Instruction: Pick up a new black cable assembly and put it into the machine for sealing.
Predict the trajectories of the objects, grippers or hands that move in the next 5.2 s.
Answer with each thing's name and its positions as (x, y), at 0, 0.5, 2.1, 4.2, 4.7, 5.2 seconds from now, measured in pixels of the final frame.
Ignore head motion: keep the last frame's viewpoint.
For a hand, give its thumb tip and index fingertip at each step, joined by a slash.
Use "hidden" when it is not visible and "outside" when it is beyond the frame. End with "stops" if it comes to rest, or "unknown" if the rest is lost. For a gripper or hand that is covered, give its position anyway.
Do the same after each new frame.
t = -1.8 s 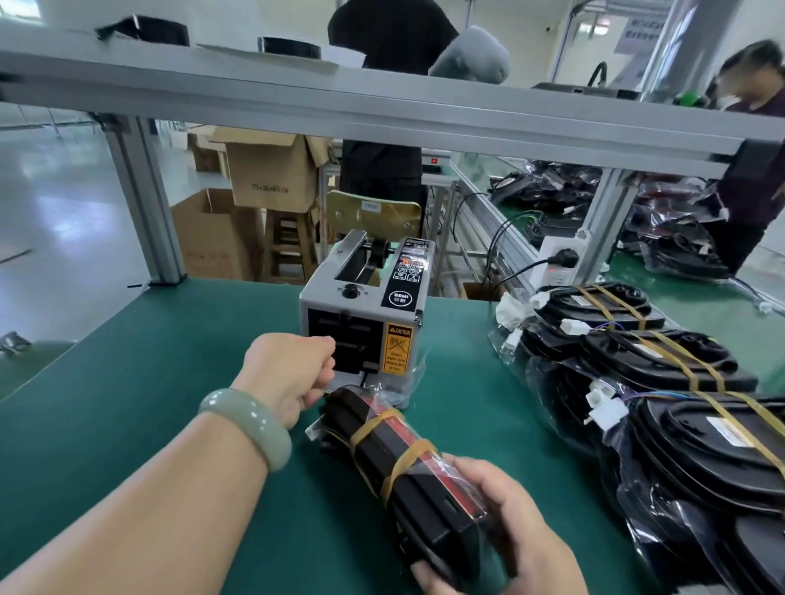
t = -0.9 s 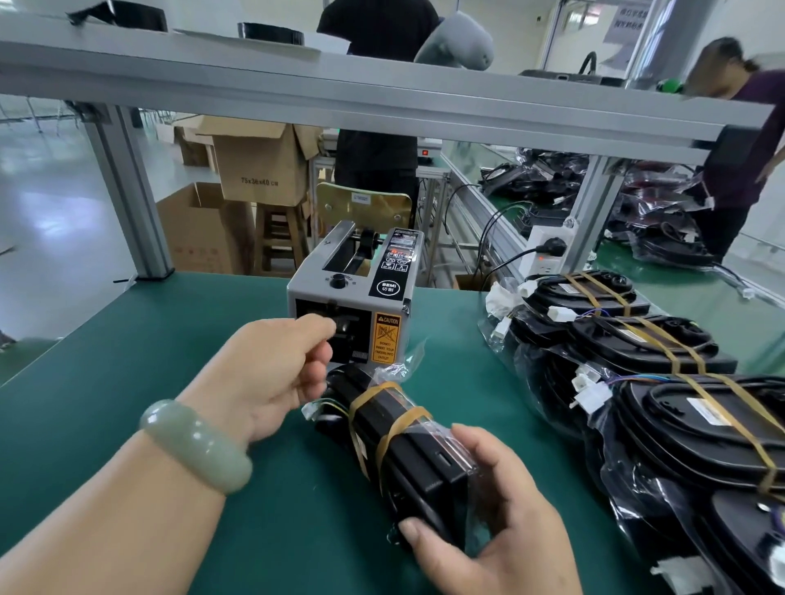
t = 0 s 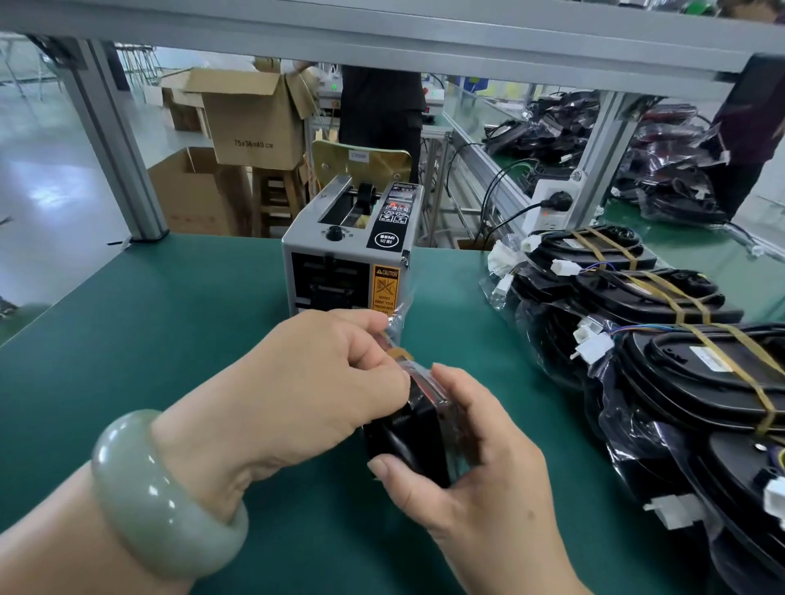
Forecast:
black and red lamp assembly with cable, plastic film and rubber bands: (411, 423) (411, 428) (377, 435) hidden hidden outside
left hand: (399, 377)/(384, 395) (404, 388)/(401, 406) (407, 430)/(438, 340) unknown
right hand: (366, 480)/(410, 372) (364, 483)/(421, 360) (408, 475)/(412, 354) unknown

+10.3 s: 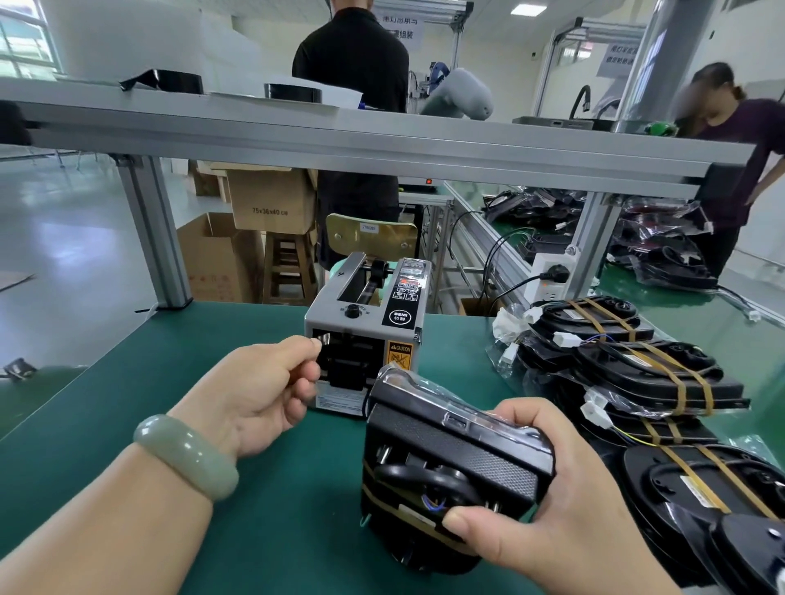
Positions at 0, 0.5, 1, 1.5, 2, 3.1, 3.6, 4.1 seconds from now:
black lamp assembly with cable, plastic film and rubber bands: (448, 472) (435, 475) (437, 478) (442, 480) (439, 479) (447, 477) (424, 464) (462, 476)
left hand: (323, 341)/(313, 353) (405, 388)/(390, 407) (405, 407)/(379, 427) (426, 406)/(398, 417) (426, 396)/(419, 411) (482, 423)/(470, 382) (377, 373)/(419, 365) (305, 376)/(316, 379)
right hand: (453, 555)/(475, 434) (386, 525)/(448, 372) (397, 515)/(445, 395) (408, 510)/(437, 400) (402, 508)/(423, 420) (422, 520)/(487, 413) (416, 515)/(438, 407) (430, 452)/(449, 347)

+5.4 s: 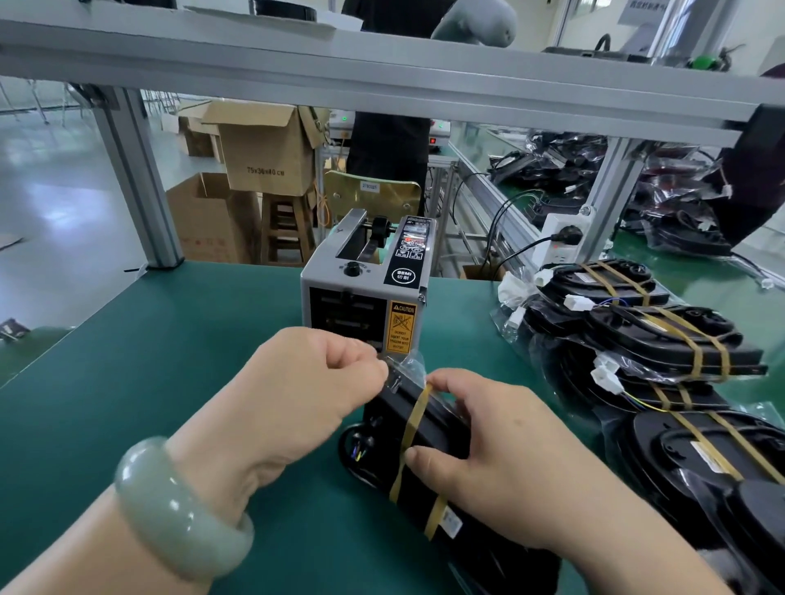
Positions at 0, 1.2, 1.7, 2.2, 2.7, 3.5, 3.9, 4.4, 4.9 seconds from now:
black lamp assembly with cable, plastic film and rubber bands: (442, 478) (440, 492) (437, 494) (440, 491) (439, 494) (433, 497) (437, 497) (442, 492) (444, 476)
left hand: (391, 360)/(359, 394) (379, 368)/(352, 387) (371, 367)/(367, 386) (382, 345)/(357, 368) (389, 354)/(373, 379) (367, 358)/(367, 357) (395, 357)/(408, 363) (381, 370)/(420, 366) (349, 337)/(365, 332)
right hand: (401, 451)/(412, 392) (394, 474)/(385, 369) (390, 467)/(374, 377) (399, 471)/(400, 384) (399, 471)/(400, 384) (389, 467)/(373, 379) (395, 473)/(399, 393) (401, 502)/(406, 360) (468, 573)/(459, 435)

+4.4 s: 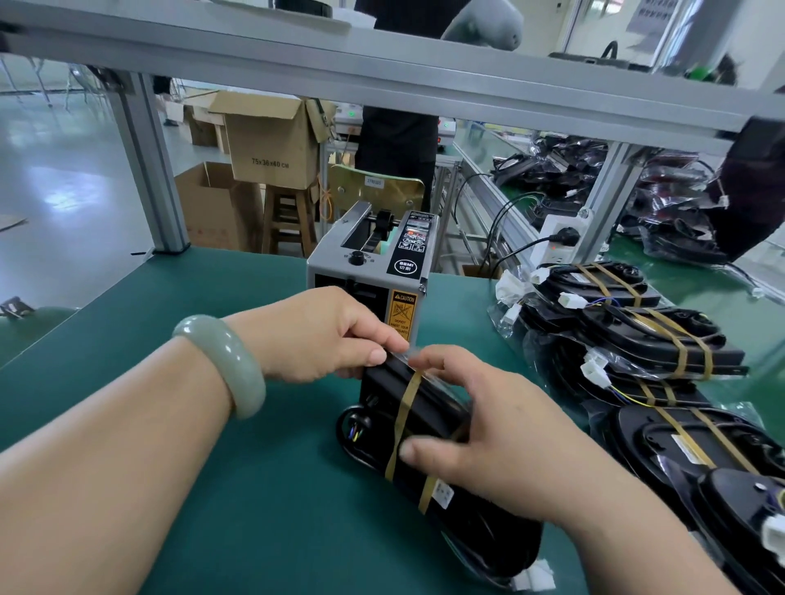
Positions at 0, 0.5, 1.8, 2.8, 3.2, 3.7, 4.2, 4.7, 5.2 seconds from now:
black lamp assembly with cable, plastic film and rubber bands: (435, 464) (437, 448) (416, 431) (432, 448) (435, 450) (437, 453) (436, 446) (428, 454) (430, 462)
left hand: (381, 352)/(419, 348) (352, 321)/(367, 317) (390, 325)/(387, 347) unknown
right hand: (397, 469)/(406, 341) (457, 535)/(454, 411) (412, 499)/(421, 414) (396, 492)/(436, 408) (399, 486)/(447, 404) (404, 474)/(443, 436) (402, 485)/(472, 426) (391, 498)/(450, 430) (388, 495)/(446, 431)

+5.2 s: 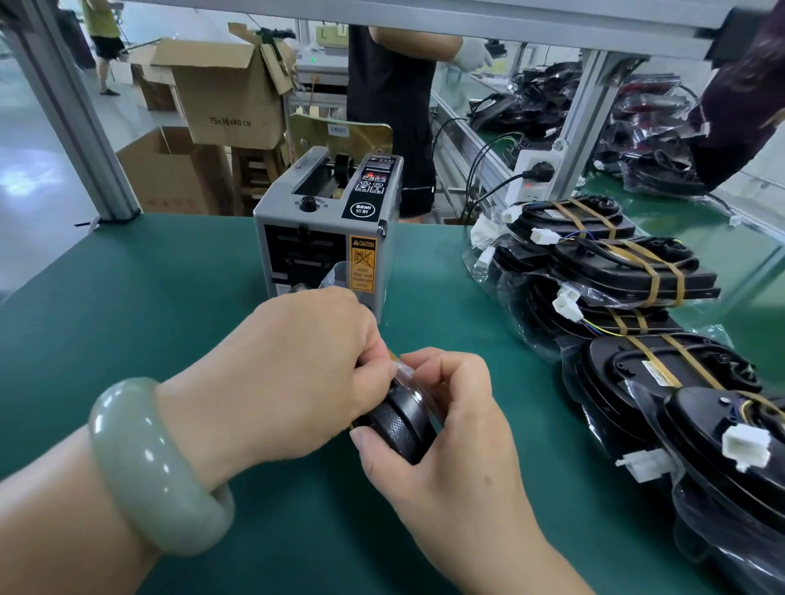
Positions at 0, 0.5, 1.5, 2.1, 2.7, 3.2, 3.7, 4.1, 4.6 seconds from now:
black lamp assembly with cable, plastic film and rubber bands: (386, 405) (382, 403) (382, 402) (383, 410) (382, 393) (383, 394) (392, 358) (370, 369) (341, 355)
left hand: (396, 350)/(370, 370) (400, 351)/(351, 370) (403, 340)/(357, 363) (393, 341)/(359, 362) (413, 347)/(392, 328) (402, 375)/(423, 361) (380, 396)/(425, 298) (358, 387)/(342, 238) (274, 262)/(286, 266)
right hand: (344, 442)/(401, 372) (343, 443)/(403, 375) (349, 434)/(407, 369) (355, 431)/(388, 381) (350, 436)/(423, 377) (362, 436)/(422, 369) (397, 435)/(410, 345) (352, 339)/(335, 247) (334, 375)/(345, 256)

